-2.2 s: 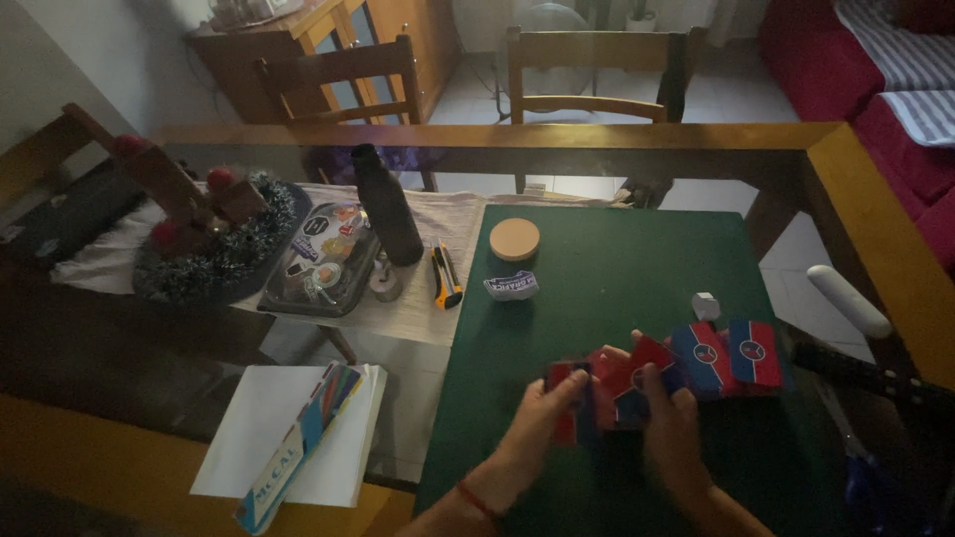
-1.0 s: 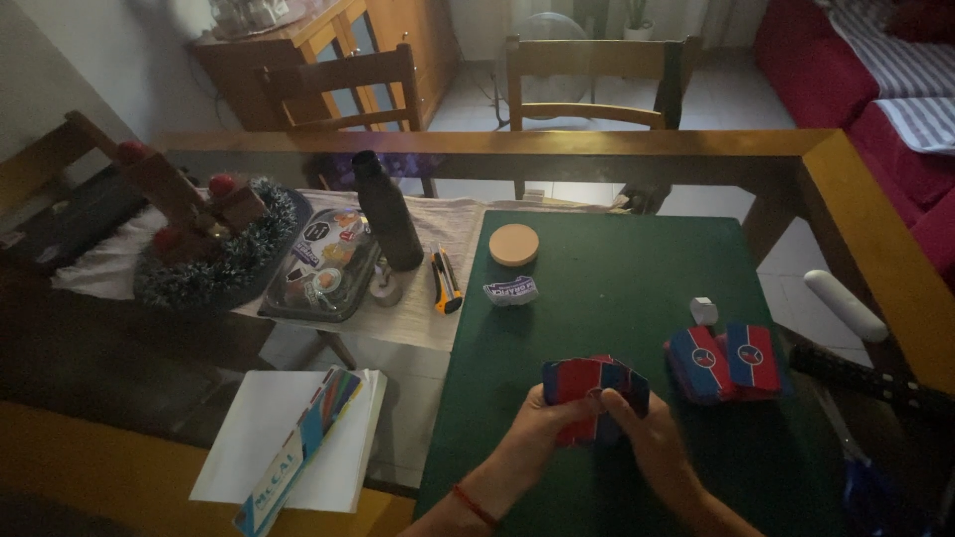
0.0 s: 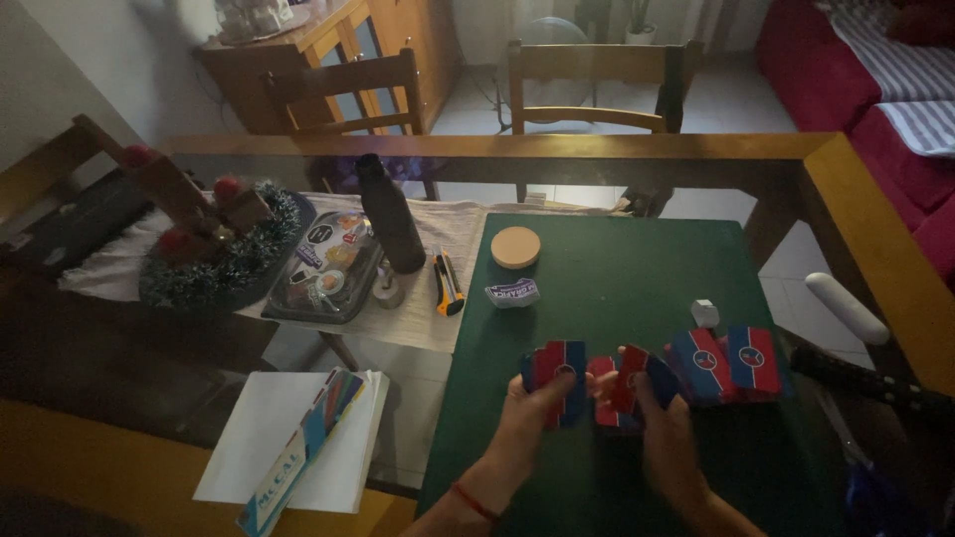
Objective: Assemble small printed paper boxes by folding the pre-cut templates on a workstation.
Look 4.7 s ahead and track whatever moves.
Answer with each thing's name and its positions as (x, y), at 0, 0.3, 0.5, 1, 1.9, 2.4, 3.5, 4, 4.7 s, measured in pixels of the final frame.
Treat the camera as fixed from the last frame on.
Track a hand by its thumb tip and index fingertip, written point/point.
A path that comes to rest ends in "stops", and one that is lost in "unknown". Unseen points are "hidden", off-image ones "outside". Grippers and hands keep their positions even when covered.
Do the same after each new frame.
stack of red and blue printed cards: (560, 382) (595, 396) (597, 394) (598, 395) (571, 395) (580, 400) (568, 392) (592, 399) (555, 391)
left hand: (567, 374)/(562, 366) (595, 400)/(599, 399) (596, 395)/(597, 403) (593, 392)/(606, 392) (577, 385)/(577, 372) (591, 397)/(592, 389) (573, 384)/(564, 370) (594, 396)/(598, 383) (554, 368)/(561, 374)
right hand: (646, 373)/(634, 381) (613, 389)/(611, 394) (615, 386)/(611, 386) (613, 388)/(625, 407) (640, 375)/(618, 390) (614, 387)/(609, 377) (636, 379)/(610, 392) (603, 395)/(598, 410) (629, 381)/(630, 401)

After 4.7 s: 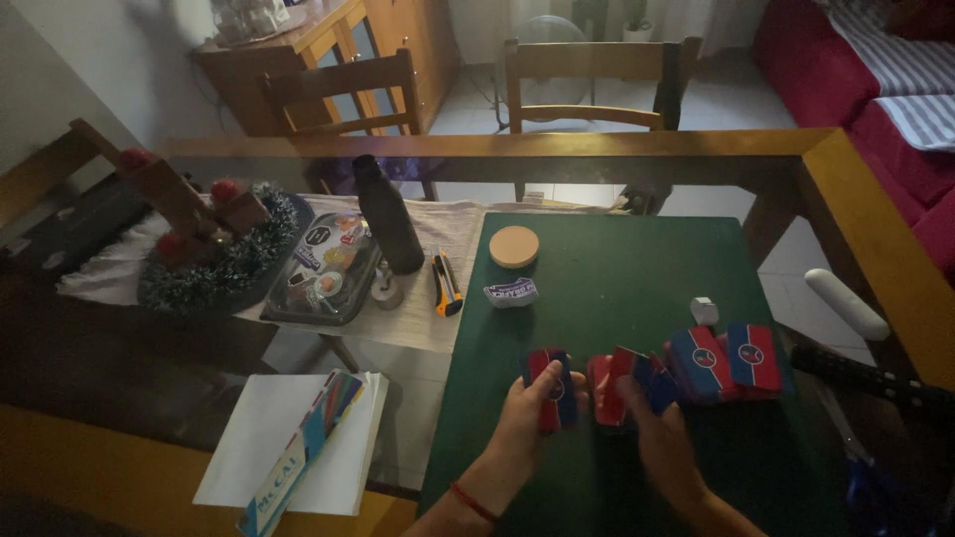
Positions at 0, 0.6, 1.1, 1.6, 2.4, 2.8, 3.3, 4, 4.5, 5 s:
stack of red and blue printed cards: (555, 389) (563, 389) (570, 392) (587, 394) (559, 391) (560, 392) (565, 392) (591, 398) (556, 391) (571, 393)
left hand: (553, 367)/(561, 373) (573, 379)/(566, 364) (582, 388)/(577, 367) (588, 392)/(589, 380) (560, 370)/(575, 374) (561, 379)/(564, 372) (573, 383)/(545, 373) (588, 394)/(593, 380) (555, 371)/(565, 373) (581, 390)/(572, 371)
right hand: (629, 379)/(631, 399) (618, 384)/(611, 378) (639, 374)/(610, 383) (631, 376)/(657, 388) (631, 381)/(611, 381) (641, 382)/(614, 378) (630, 378)/(615, 367) (625, 387)/(606, 385) (630, 381)/(632, 392) (627, 381)/(616, 394)

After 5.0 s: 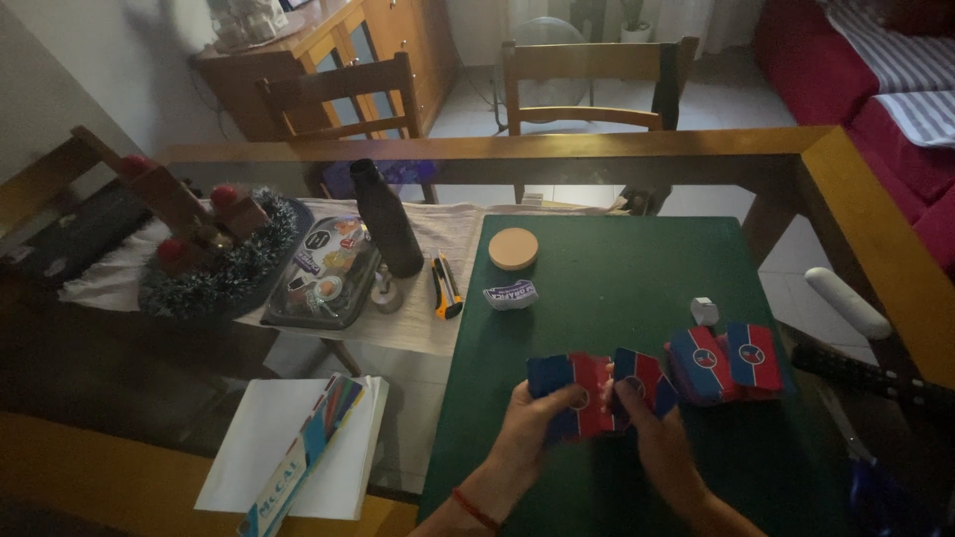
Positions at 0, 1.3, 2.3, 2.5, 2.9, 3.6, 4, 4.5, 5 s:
stack of red and blue printed cards: (571, 394) (549, 389) (522, 379) (522, 379) (538, 386) (564, 387) (588, 400) (561, 398) (573, 397)
left hand: (581, 390)/(573, 372) (564, 375)/(568, 379) (528, 357)/(532, 356) (528, 355)/(535, 357) (542, 359)/(556, 369) (571, 377)/(566, 362) (594, 398)/(600, 388) (565, 380)/(572, 365) (581, 389)/(580, 381)
right hand: (627, 381)/(617, 394) (616, 383)/(621, 385) (571, 438)/(567, 416) (573, 430)/(561, 421) (632, 383)/(599, 377) (622, 391)/(604, 366) (603, 397)/(590, 407) (640, 375)/(644, 382) (623, 377)/(606, 390)

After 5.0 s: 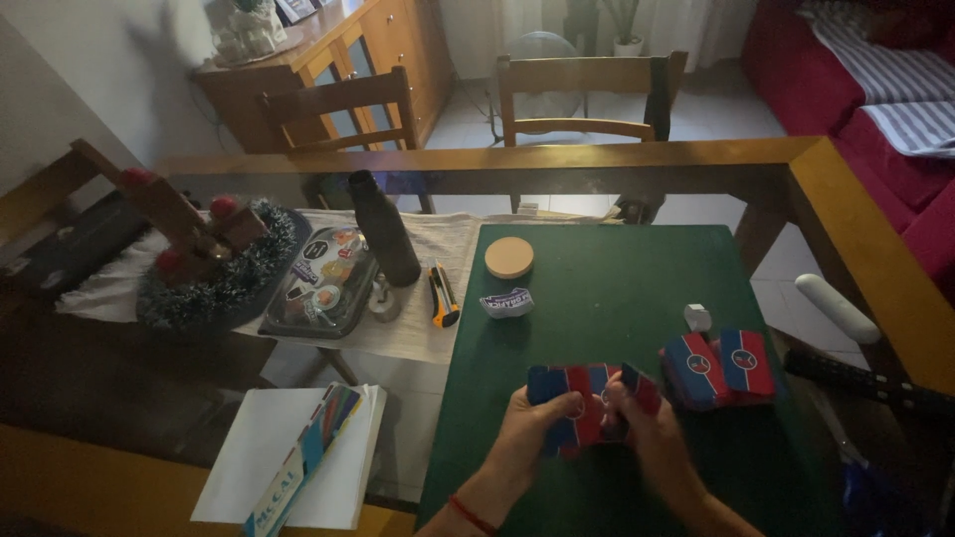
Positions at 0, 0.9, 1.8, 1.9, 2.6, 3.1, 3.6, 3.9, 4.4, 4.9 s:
stack of red and blue printed cards: (570, 404) (584, 400) (554, 403) (557, 404) (565, 411) (557, 400) (556, 391) (566, 400) (556, 391) (549, 389)
left hand: (577, 396)/(576, 388) (571, 390)/(579, 391) (551, 394)/(556, 365) (555, 384)/(564, 368) (573, 392)/(572, 391) (558, 377)/(547, 382) (561, 382)/(556, 370) (579, 391)/(590, 390) (551, 368)/(575, 381) (548, 375)/(565, 375)
right hand: (619, 385)/(603, 397) (603, 396)/(597, 406) (613, 395)/(604, 381) (617, 393)/(602, 392) (585, 419)/(595, 393) (579, 440)/(580, 395) (609, 408)/(603, 378) (613, 387)/(592, 384) (621, 388)/(602, 375) (649, 377)/(630, 362)

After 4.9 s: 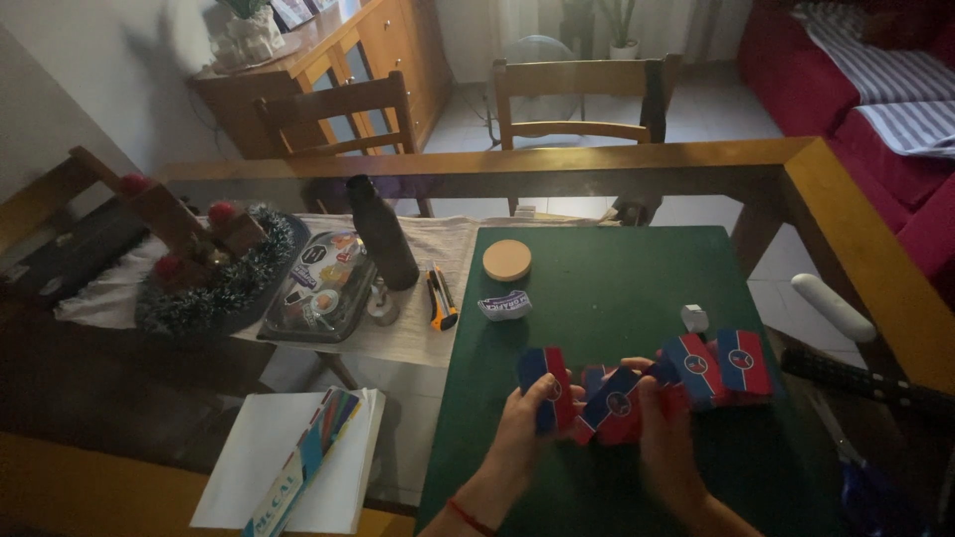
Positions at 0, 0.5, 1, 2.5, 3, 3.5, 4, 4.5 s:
stack of red and blue printed cards: (549, 391) (554, 392) (567, 396) (566, 398) (584, 402) (548, 400) (566, 401) (587, 403)
left hand: (548, 377)/(565, 377) (551, 381)/(543, 387) (581, 395)/(579, 383) (575, 391)/(583, 385) (579, 396)/(579, 386) (544, 384)/(559, 373) (571, 392)/(568, 378) (575, 396)/(577, 381)
right hand: (648, 378)/(630, 363) (623, 392)/(606, 385) (615, 391)/(600, 395) (624, 383)/(603, 393) (616, 388)/(615, 401) (623, 390)/(599, 389) (622, 389)/(605, 380) (622, 389)/(612, 390)

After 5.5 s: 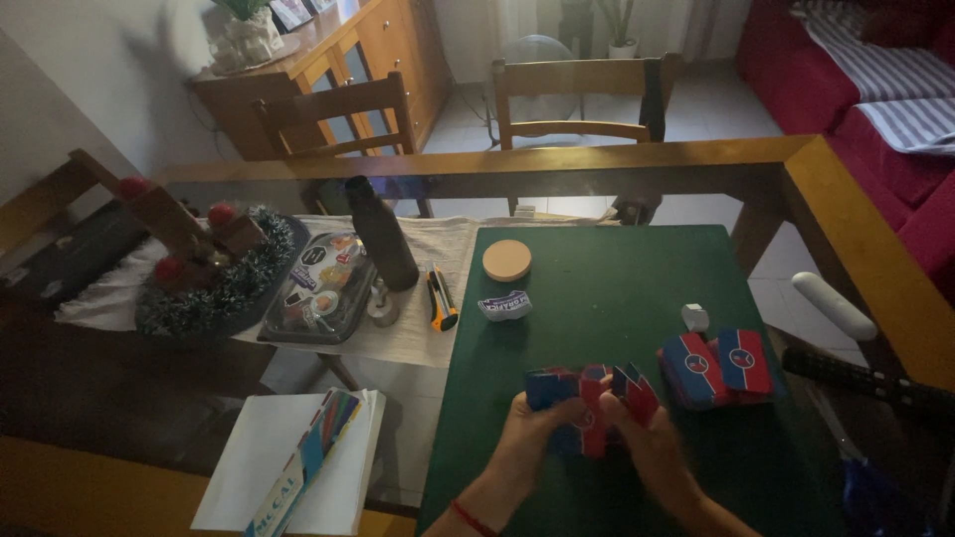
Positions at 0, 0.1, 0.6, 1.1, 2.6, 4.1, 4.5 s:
stack of red and blue printed cards: (582, 406) (587, 408) (588, 405) (553, 406) (558, 410) (557, 408) (570, 410)
left hand: (580, 398)/(583, 393) (587, 404)/(589, 392) (576, 390)/(578, 386) (550, 388)/(558, 370) (569, 388)/(516, 401) (560, 393)/(566, 371) (585, 400)/(581, 398)
right hand: (610, 398)/(598, 416) (606, 400)/(592, 405) (616, 391)/(603, 389) (613, 394)/(600, 380) (635, 383)/(618, 415) (621, 400)/(605, 403) (632, 384)/(611, 390)

